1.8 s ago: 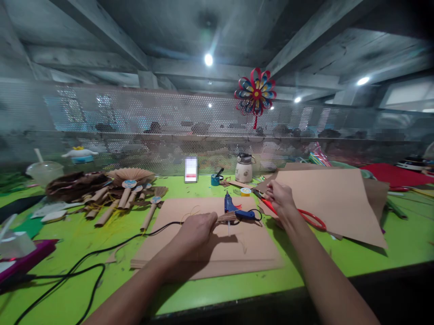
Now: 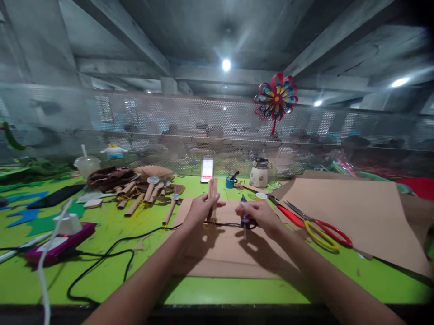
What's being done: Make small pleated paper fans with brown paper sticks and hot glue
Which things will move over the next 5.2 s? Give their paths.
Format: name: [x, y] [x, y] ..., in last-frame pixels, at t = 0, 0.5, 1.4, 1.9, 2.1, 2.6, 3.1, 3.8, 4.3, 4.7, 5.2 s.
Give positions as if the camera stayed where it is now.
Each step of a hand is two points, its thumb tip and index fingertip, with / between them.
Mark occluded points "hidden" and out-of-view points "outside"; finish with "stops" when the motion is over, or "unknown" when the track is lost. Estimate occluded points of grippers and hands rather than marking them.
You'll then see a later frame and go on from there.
folded pleated brown paper strip: [212, 196] [219, 189] [239, 217] [236, 233] [238, 244] [248, 266] [236, 238] [224, 219] [232, 229] [240, 236] [233, 227]
length of yellow thread: [227, 217] [213, 222] [245, 214] [259, 217] [259, 245] [271, 244] [262, 232] [238, 225] [250, 227] [258, 222] [257, 218]
left hand: [223, 194]/[219, 199] [231, 187]/[225, 189] [247, 226]/[245, 229] [240, 239]/[238, 244] [241, 249]/[232, 257] [245, 267]/[238, 274] [240, 240]/[233, 253] [228, 223]/[223, 231] [236, 230]/[234, 242] [243, 239]/[236, 254] [235, 229]/[234, 242]
right hand: [240, 203]/[241, 213] [218, 215]/[214, 225] [257, 209]/[246, 194] [279, 206]/[277, 220] [271, 206]/[274, 223] [289, 219]/[295, 239] [292, 193]/[294, 202] [245, 226]/[243, 238] [260, 210]/[262, 227] [269, 206]/[275, 224] [292, 190]/[299, 199]

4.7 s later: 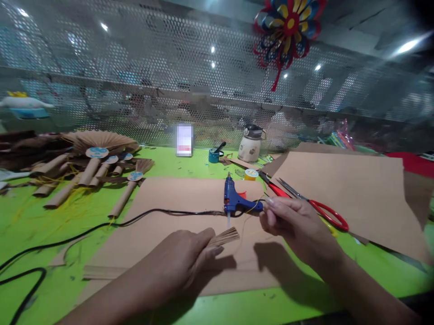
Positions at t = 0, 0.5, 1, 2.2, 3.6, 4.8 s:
folded pleated brown paper strip: [218, 239] [209, 228] [194, 205] [172, 170] [189, 190] [202, 175]
length of yellow thread: [245, 223] [245, 213] [165, 277] [208, 311] [188, 267] [221, 281]
left hand: [222, 249]/[211, 265] [210, 234]/[209, 247] [196, 220]/[203, 223] [181, 171]/[183, 171] [205, 195]/[209, 195] [166, 193]/[163, 203]
right hand: [266, 202]/[273, 228] [298, 172]/[308, 186] [284, 177]/[282, 179] outside [201, 201]/[200, 201] [225, 200]/[216, 205]

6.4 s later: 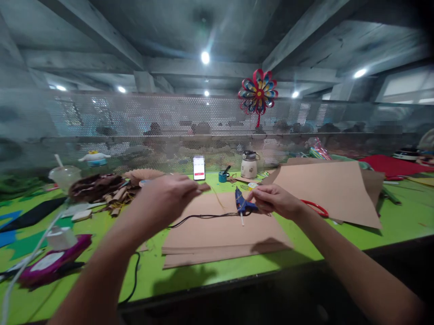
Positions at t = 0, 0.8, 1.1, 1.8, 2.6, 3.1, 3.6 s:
folded pleated brown paper strip: [199, 189] [225, 227] [224, 225] stops
blue hot glue gun: [243, 204] [243, 204] [243, 204] [242, 200] [288, 174] [268, 178] [259, 184]
length of yellow thread: [220, 201] [242, 232] [243, 228] stops
left hand: [202, 190]/[202, 194] [230, 227]/[223, 237] [229, 224]/[225, 235] [231, 224]/[225, 235] [230, 225]/[223, 234] stops
right hand: [254, 192]/[249, 203] [255, 190]/[251, 187] [264, 184]/[259, 184] [251, 209]/[243, 203] [283, 171]/[283, 173] [261, 179]/[257, 181] [255, 183]/[256, 193]

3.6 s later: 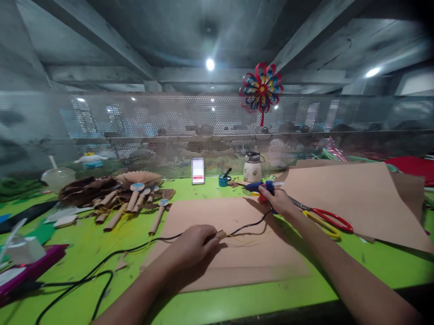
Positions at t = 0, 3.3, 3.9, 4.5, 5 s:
folded pleated brown paper strip: [218, 236] [221, 249] [219, 244] [221, 246] [221, 247]
blue hot glue gun: [262, 189] [244, 202] [252, 210] [252, 218] [250, 220]
left hand: [223, 239]/[215, 250] [222, 252]/[220, 257] [222, 245]/[219, 254] [222, 251]/[219, 252] [222, 252]/[221, 251]
right hand: [257, 187]/[259, 200] [246, 214]/[241, 221] [256, 221]/[255, 229] [254, 228]/[262, 239] [255, 231]/[254, 234]

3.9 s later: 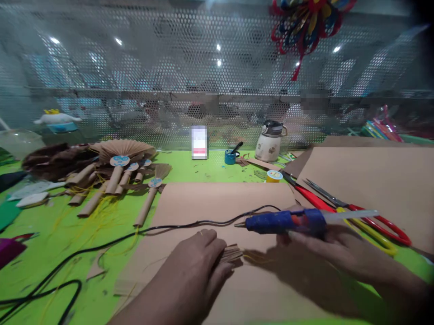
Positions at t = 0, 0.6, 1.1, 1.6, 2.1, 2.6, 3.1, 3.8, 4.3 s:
blue hot glue gun: [286, 223] [282, 235] [280, 238] [278, 237] [276, 234] [275, 234] [274, 234] [272, 238] [272, 238]
left hand: [231, 259]/[225, 267] [230, 266]/[225, 263] [229, 266]/[227, 263] [228, 268]/[228, 258] [229, 267]/[229, 266] [228, 268]/[230, 265] [229, 269]/[232, 263] [229, 268]/[231, 263] [223, 268]/[225, 261]
right hand: [289, 239]/[279, 241] [283, 247]/[290, 257] [284, 253]/[277, 249] [280, 250]/[272, 246] [279, 246]/[273, 251] [278, 244]/[275, 252] [278, 244]/[274, 251] [273, 250]/[265, 252] [274, 249]/[267, 255]

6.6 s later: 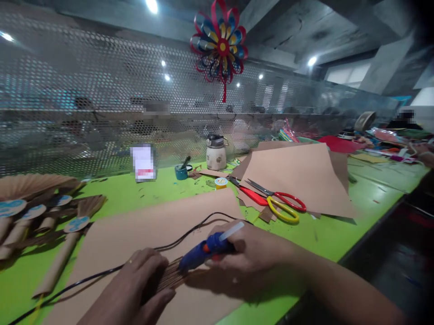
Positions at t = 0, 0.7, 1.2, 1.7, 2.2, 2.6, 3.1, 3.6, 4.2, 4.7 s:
left hand: [173, 283]/[173, 274] [166, 291]/[162, 291] [160, 296]/[158, 288] [161, 296]/[157, 294] [160, 295]/[156, 295] [162, 292]/[158, 297] [162, 292]/[157, 297] [162, 290]/[160, 295] stops
right hand: [213, 266]/[207, 259] [214, 258]/[219, 265] [204, 262]/[210, 274] [209, 258]/[217, 271] [211, 256]/[217, 268] [206, 256]/[207, 265] [207, 254]/[205, 262] [210, 255]/[208, 266] [210, 255]/[213, 268] [211, 254]/[216, 266]

